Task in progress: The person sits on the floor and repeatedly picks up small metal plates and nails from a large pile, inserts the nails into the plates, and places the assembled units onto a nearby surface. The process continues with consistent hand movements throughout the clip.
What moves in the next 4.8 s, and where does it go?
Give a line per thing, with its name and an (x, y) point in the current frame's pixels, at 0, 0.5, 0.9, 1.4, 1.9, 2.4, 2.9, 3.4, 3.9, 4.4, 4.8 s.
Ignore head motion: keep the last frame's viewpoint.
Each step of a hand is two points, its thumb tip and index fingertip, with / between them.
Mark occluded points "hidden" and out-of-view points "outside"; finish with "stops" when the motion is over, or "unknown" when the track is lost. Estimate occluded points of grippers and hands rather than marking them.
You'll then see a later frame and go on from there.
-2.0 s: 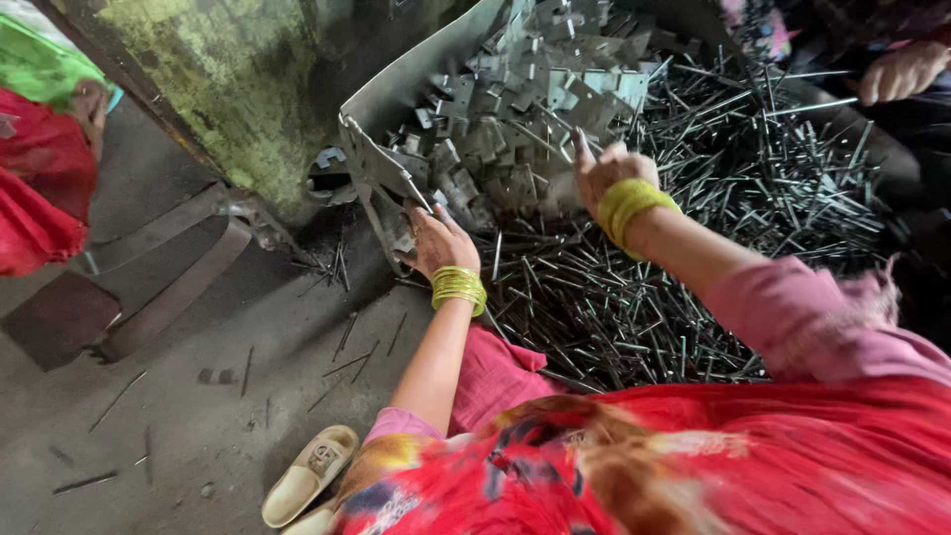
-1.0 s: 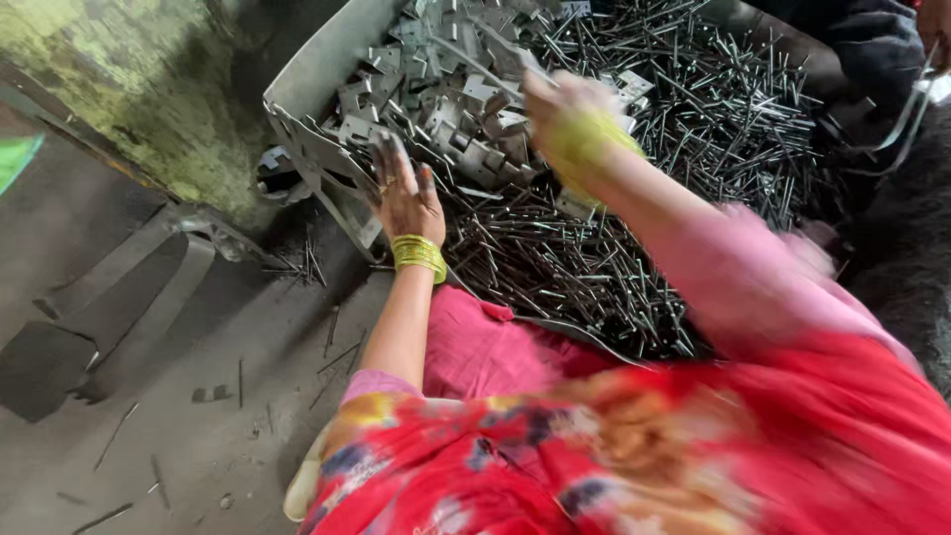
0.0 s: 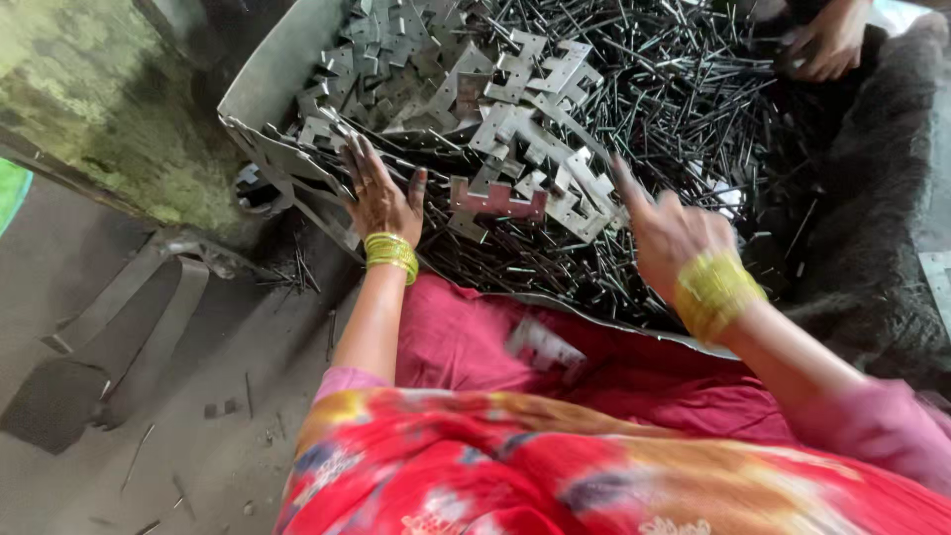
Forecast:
long metal tongs: (591, 160) (638, 200) (669, 241) (689, 257) (652, 153) (703, 207) (625, 153) (691, 190) (725, 181) (684, 195) (709, 201)
left hand: (420, 174)/(357, 144) (516, 222)/(515, 201) (636, 251)/(638, 240) (742, 293)/(742, 268) (635, 167)/(668, 171) (739, 254)/(763, 275) (602, 150)/(630, 155) (727, 220)/(723, 220) (698, 181)/(693, 182) (685, 203)/(669, 198) (733, 252)/(725, 256)
right hand: (652, 234)/(619, 162) (634, 272)/(653, 210) (651, 327)/(704, 266) outside (950, 331)/outside (933, 344)/outside (917, 344)/outside (946, 342)/outside (923, 336)/outside (948, 337)/outside outside

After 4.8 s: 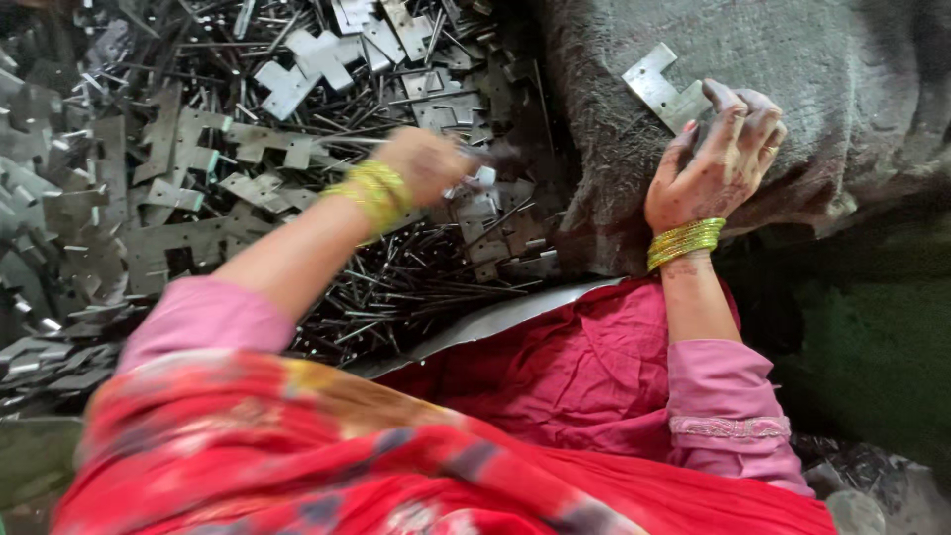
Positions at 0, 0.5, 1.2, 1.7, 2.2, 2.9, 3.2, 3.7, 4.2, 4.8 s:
long metal tongs: (383, 144) (269, 208) (430, 241) (246, 295) (73, 442) (78, 420) stops
notched metal hinge plate: hidden hidden hidden hidden hidden (159, 393) (174, 384) (272, 332) (427, 304) (368, 335)
left hand: (462, 164)/(467, 166) (295, 210)/(359, 185) (513, 212)/(497, 211) (212, 312)/(218, 265) (64, 432)/(53, 439) (158, 364)/(129, 357) (179, 379)/(168, 377) (171, 374)/(175, 360) (300, 222)/(307, 210) (230, 336)/(218, 330)
right hand: (693, 125)/(711, 88) (701, 121)/(748, 81) (709, 99)/(761, 65) unknown

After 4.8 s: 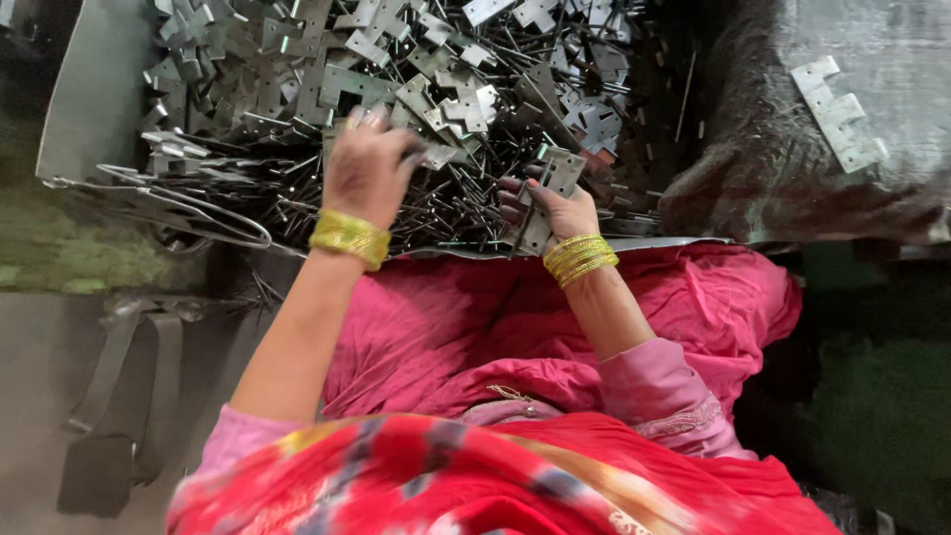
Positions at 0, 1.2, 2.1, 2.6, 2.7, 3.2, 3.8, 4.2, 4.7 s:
notched metal hinge plate: (840, 114) (840, 114) (861, 61) (694, 32) (648, 24) (553, 192) (788, 87) (623, 176) (628, 188)
notched metal hinge plate: (545, 198) (713, 173) outside stops
dark metal hinge plate: hidden hidden hidden hidden hidden hidden (578, 57) (596, 74) outside
thin steel nail: hidden hidden hidden hidden hidden hidden (666, 95) (583, 193) (605, 199)
left hand: (421, 157)/(417, 146) (604, 197)/(601, 163) (396, 177)/(407, 159) (385, 197)/(393, 180) (385, 198)/(392, 180) (449, 126)/(436, 130) (528, 114)/(523, 101) (419, 173)/(422, 147) (386, 40)/(378, 23)
right hand: (533, 182)/(528, 175) (732, 196)/(730, 174) (841, 79)/(884, 82) unknown

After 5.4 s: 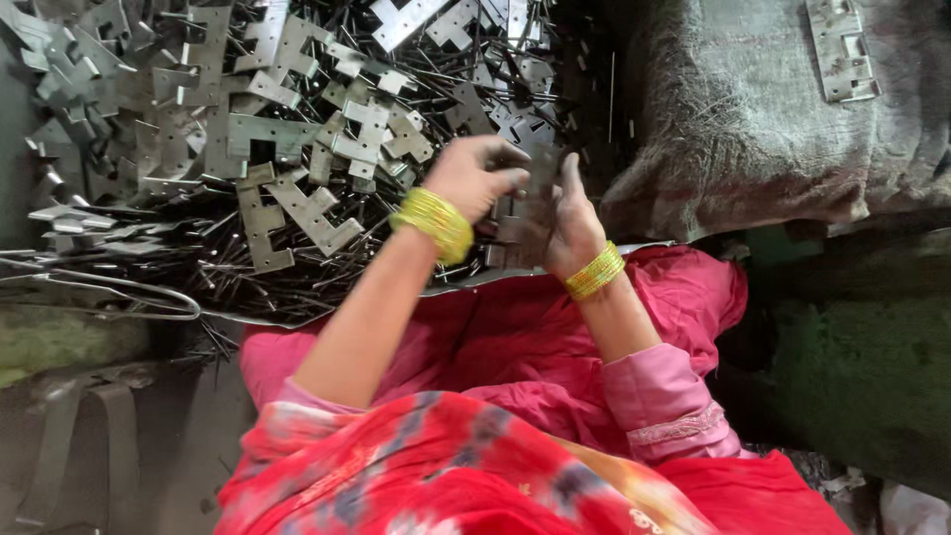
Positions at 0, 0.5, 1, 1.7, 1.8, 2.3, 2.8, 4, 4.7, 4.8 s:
notched metal hinge plate: (517, 235) (489, 224) (856, 53) (823, 54) (816, 54) (775, 56) (775, 56) (775, 56) hidden hidden
dark metal hinge plate: (538, 186) (493, 217) (856, 53) (824, 54) (818, 54) (779, 56) (779, 56) (779, 56) hidden hidden
notched metal hinge plate: hidden hidden hidden (489, 91) (483, 87) (380, 212) hidden (499, 220) (437, 267) (509, 187)
left hand: (518, 175)/(518, 161) (480, 233)/(482, 223) (350, 203)/(315, 160) (339, 217)/(290, 179) (352, 241)/(312, 195) (331, 224)/(331, 223) (366, 159)/(357, 153) (485, 181)/(475, 160) (354, 225)/(347, 217) (304, 218)/(275, 217)
right hand: (559, 162)/(510, 169) (522, 194)/(542, 153) (777, 35)/outside (508, 93)/(521, 80) (505, 86)/(524, 67) (402, 195)/(379, 176) (455, 155)/(460, 162) (527, 164)/(493, 170) (483, 256)/(482, 238) (538, 198)/(543, 184)

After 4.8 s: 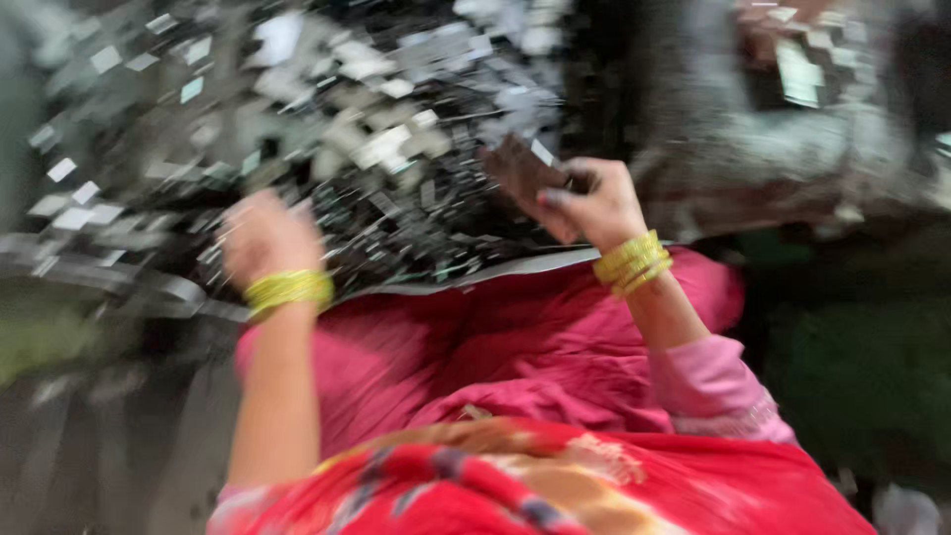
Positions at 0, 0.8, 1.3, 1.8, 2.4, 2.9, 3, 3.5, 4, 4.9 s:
notched metal hinge plate: (528, 175) (734, 89) (734, 89) (734, 89) (734, 89) (734, 89) (734, 89) hidden hidden hidden
notched metal hinge plate: hidden (448, 230) (517, 204) (562, 187) (451, 212) (440, 246) (452, 232) (770, 138) (773, 69) (773, 69)
notched metal hinge plate: hidden hidden hidden hidden hidden hidden hidden (357, 123) (493, 119) (577, 56)
left hand: (314, 204)/(285, 202) (431, 195)/(461, 170) (374, 158)/(368, 155) (386, 101)/(385, 109) (432, 194)/(407, 170) (434, 236)/(444, 211) (439, 224)/(444, 209) (305, 144)/(283, 132) (452, 164)/(452, 159) (371, 180)/(362, 174)
right hand: (545, 197)/(551, 184) (499, 177)/(450, 182) (451, 175)/(453, 174) (542, 171)/(531, 165) (456, 182)/(445, 179) (473, 248)/(470, 212) (483, 250)/(488, 233) (742, 161)/(768, 150) (595, 144)/(587, 148) (558, 92)/(567, 86)

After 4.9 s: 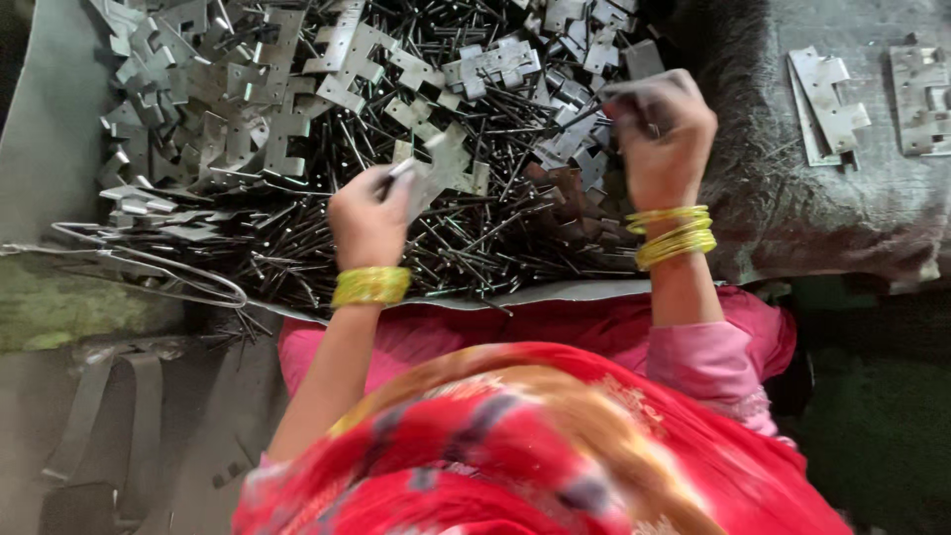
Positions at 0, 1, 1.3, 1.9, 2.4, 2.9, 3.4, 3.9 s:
notched metal hinge plate: (642, 86) (492, 248) (631, 173) outside (927, 79) stops
notched metal hinge plate: hidden hidden (367, 41) (451, 157) (509, 174) (549, 209) (665, 197) (518, 232)
left hand: (410, 180)/(401, 173) (483, 219)/(484, 204) (391, 74)/(395, 83) (420, 180)/(411, 158) (408, 139)/(407, 126) (368, 122)/(340, 100) (498, 93)/(484, 86) (524, 194)/(520, 154)
right hand: (612, 101)/(622, 95) (509, 220)/(510, 192) (624, 199)/(630, 188) (793, 75)/(809, 62) (532, 178)/(537, 174) (578, 203)/(557, 187) (671, 167)/(660, 163) (545, 176)/(505, 187)

